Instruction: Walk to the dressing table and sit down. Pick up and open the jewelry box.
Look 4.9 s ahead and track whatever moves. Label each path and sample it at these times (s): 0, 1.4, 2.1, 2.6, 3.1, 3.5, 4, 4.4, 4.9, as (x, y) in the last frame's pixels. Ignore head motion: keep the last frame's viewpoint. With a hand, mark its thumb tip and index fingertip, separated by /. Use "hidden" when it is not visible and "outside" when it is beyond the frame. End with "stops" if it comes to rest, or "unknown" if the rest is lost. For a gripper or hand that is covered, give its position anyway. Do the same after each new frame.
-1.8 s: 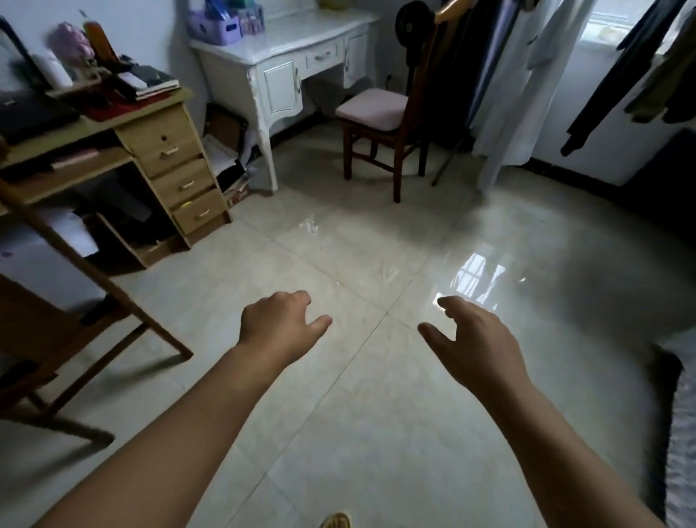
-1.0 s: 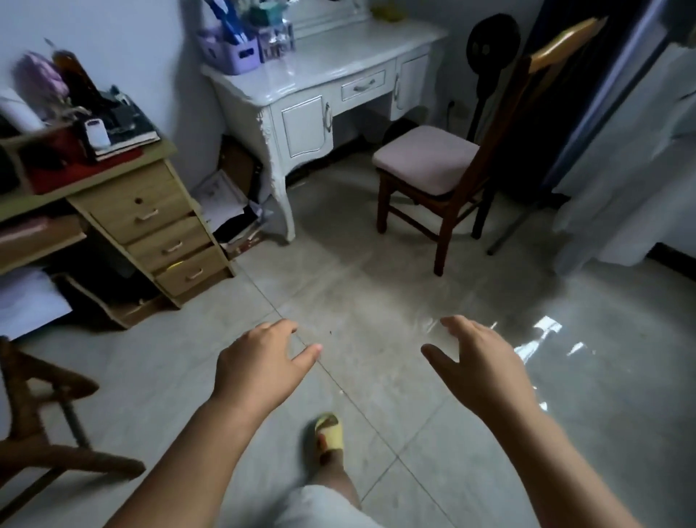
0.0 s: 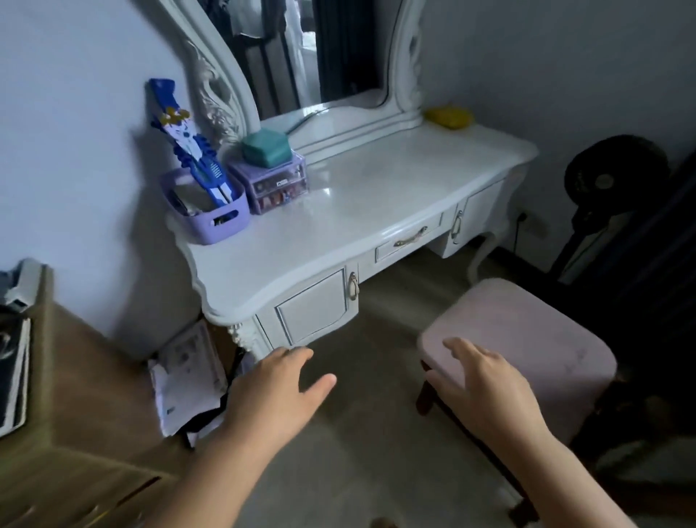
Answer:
teal jewelry box: (266, 148) (266, 148) (266, 148) (266, 148) (266, 148) (271, 145) (325, 135) (379, 153) (403, 173)
left hand: (335, 369)/(317, 343) (370, 185)/(350, 184) (387, 197)/(366, 199) (395, 195)/(372, 189) (337, 164)/(326, 164) (297, 139)/(258, 136) (344, 136)/(317, 120) (400, 156)/(372, 136) (373, 173)/(379, 162)
right hand: (426, 364)/(442, 331) (407, 197)/(394, 187) (411, 179)/(399, 179) (417, 185)/(410, 185) (388, 167)/(373, 171) (347, 150)/(329, 153) (343, 150)/(336, 112) (388, 169)/(379, 128) (418, 187)/(402, 147)

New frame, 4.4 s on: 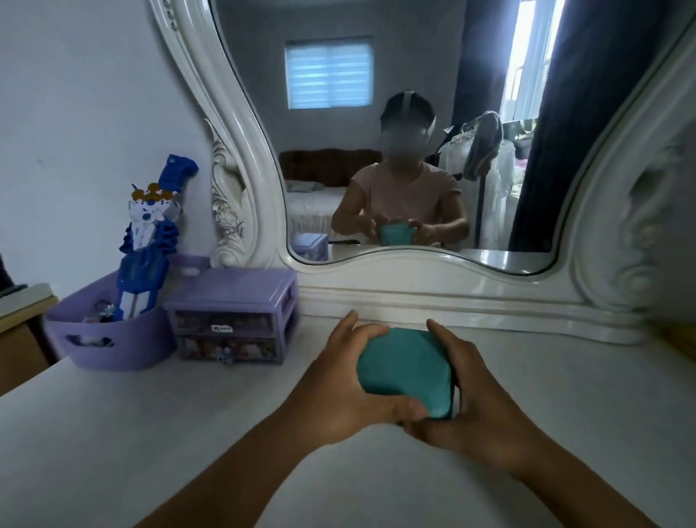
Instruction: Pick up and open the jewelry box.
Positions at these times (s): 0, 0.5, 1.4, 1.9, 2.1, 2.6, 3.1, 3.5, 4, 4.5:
teal jewelry box: (406, 372) (463, 466) (456, 461) (464, 462) (458, 463) (447, 454) (420, 451) (421, 449) (429, 474) (428, 475)
left hand: (428, 425)/(399, 326) (393, 409)/(417, 391) (404, 494)/(401, 486) (465, 510)/(437, 498) (437, 521)/(436, 405) (435, 519)/(444, 406) (405, 513)/(414, 400) (417, 513)/(411, 397) outside/(424, 419) (422, 519)/(421, 411)
right hand: (402, 433)/(431, 316) outside/(485, 393) outside/(469, 394) outside/(477, 399) outside/(454, 423) outside/(433, 518) (490, 503)/(470, 500) (468, 516)/(485, 515) (483, 437)/(488, 446) (481, 420)/(464, 415)

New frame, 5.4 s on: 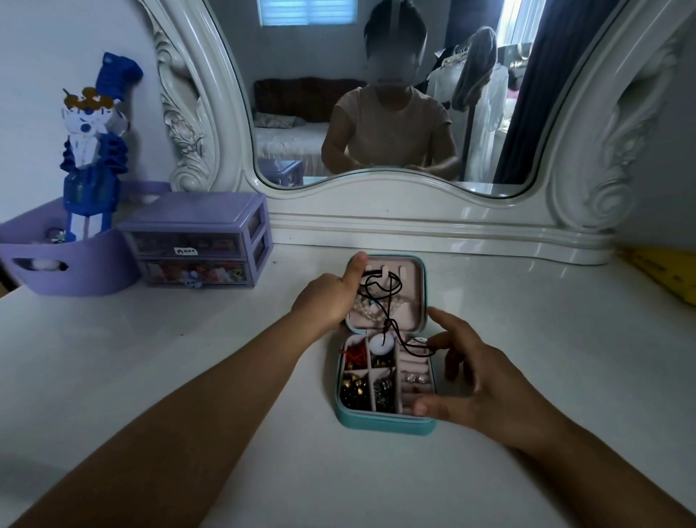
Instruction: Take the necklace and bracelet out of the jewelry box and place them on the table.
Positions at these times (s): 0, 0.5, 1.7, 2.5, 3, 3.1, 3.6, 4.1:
teal jewelry box: (386, 354) (382, 353) (306, 355) (301, 358) (310, 359) stops
black cord necklace with white pendant: (386, 314) (386, 314) (311, 305) (324, 282) (336, 289) (340, 291) (424, 314) (432, 362)
left hand: (366, 250)/(345, 306) (366, 255)/(335, 299) (289, 266)/(306, 280) (287, 271)/(301, 281) (317, 248)/(326, 255) (338, 241)/(345, 253) (426, 251)/(434, 266) (433, 303)/(412, 323)
right hand: (416, 416)/(427, 302) (409, 417)/(403, 328) (319, 275)/(335, 293) (323, 232)/(330, 254) (341, 257)/(346, 267) (353, 261)/(359, 273) (428, 352)/(428, 363) (435, 386)/(439, 348)

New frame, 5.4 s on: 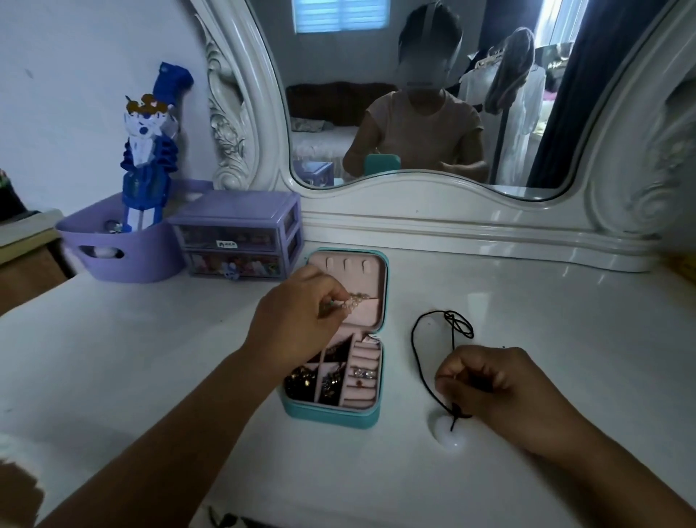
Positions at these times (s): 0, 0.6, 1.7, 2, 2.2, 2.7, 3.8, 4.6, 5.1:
black cord necklace with white pendant: (440, 372) (445, 386) stops
pale beaded necklace: (348, 302) (345, 307) (424, 261) (505, 289) (531, 318) (564, 395) (554, 378) (531, 376) (531, 376)
left hand: (349, 312)/(350, 303) (352, 317)/(349, 299) (439, 215)/(445, 233) (493, 236)/(503, 237) (532, 260)/(539, 270) (555, 322)/(533, 336) (488, 313)/(483, 312) (365, 375)/(366, 361) (364, 381)/(367, 369)
right hand: (441, 382)/(446, 397) (369, 372)/(370, 371) (424, 296)/(414, 259) (496, 273)/(490, 278) (551, 276)/(558, 285) (560, 343)/(559, 339) (536, 355)/(546, 371) (367, 375)/(362, 376) (364, 382)/(374, 379)

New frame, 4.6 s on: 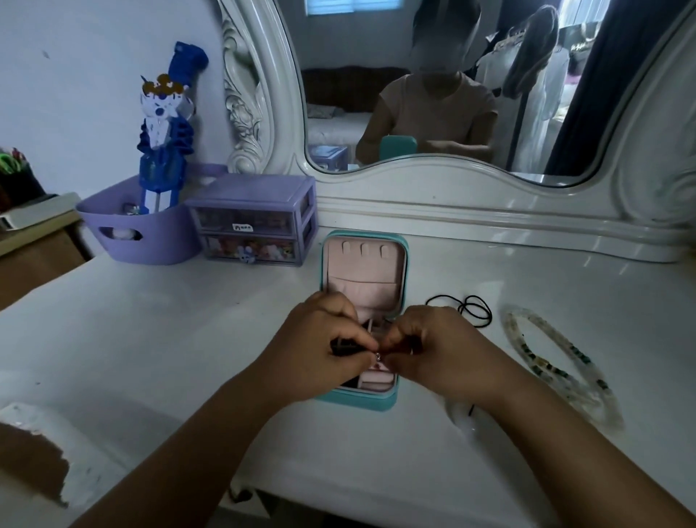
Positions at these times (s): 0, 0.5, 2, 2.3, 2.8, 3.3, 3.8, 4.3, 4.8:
small silver earrings: (377, 357) hidden (514, 381) stops
red cord with gold charm: (328, 331) (328, 331) (328, 331) (328, 331) (328, 331) (328, 331) (355, 311) (388, 285) (510, 322)
left hand: (383, 358)/(383, 345) (381, 364)/(384, 353) (506, 358)/(519, 346) (369, 319)/(382, 314) (334, 383)/(331, 348) (330, 360)/(327, 357) (332, 364)/(335, 366) (390, 307)/(391, 269) (496, 337)/(484, 330)
right hand: (384, 358)/(380, 359) (381, 365)/(391, 362) (526, 379)/(534, 373) (474, 358)/(475, 344) (353, 359)/(343, 353) (340, 337)/(330, 331) (321, 315)/(320, 309) (386, 260)/(382, 265) (557, 297)/(544, 288)

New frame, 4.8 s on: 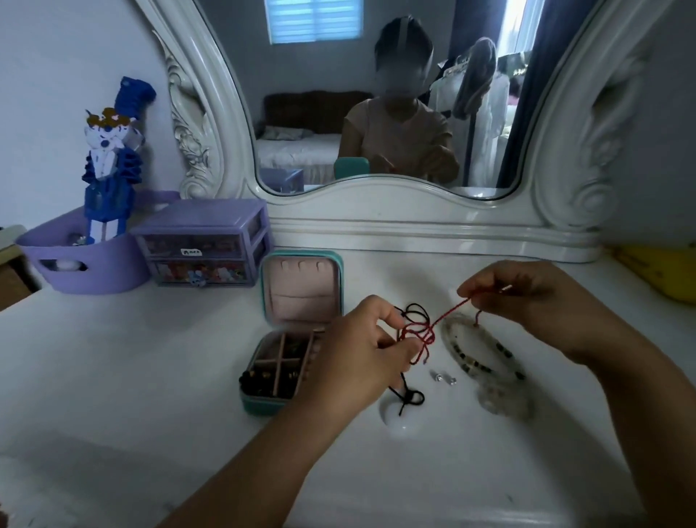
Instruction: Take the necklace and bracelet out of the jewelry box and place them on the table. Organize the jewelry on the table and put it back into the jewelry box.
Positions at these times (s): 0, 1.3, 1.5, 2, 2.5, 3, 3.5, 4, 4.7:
red cord with gold charm: (430, 324) (547, 374) stops
thin dark cord with gold pendant: (294, 348) (294, 348) (294, 348) (294, 348) (299, 320) (305, 284) (374, 300) (448, 328) (442, 308)
left hand: (419, 339)/(404, 333) (499, 359)/(504, 340) (388, 330)/(391, 321) (286, 338)/(293, 335) (305, 349)/(309, 345) (302, 267)/(303, 275) (382, 264)/(386, 268) (454, 285)/(462, 293) (443, 288)/(446, 285)
right hand: (469, 299)/(455, 292) (559, 295)/(554, 295) (492, 290)/(486, 292) (318, 350)/(312, 351) (315, 349)/(301, 344) (321, 315)/(300, 268) (379, 309)/(396, 295) (455, 296)/(455, 300) (480, 343)/(474, 339)

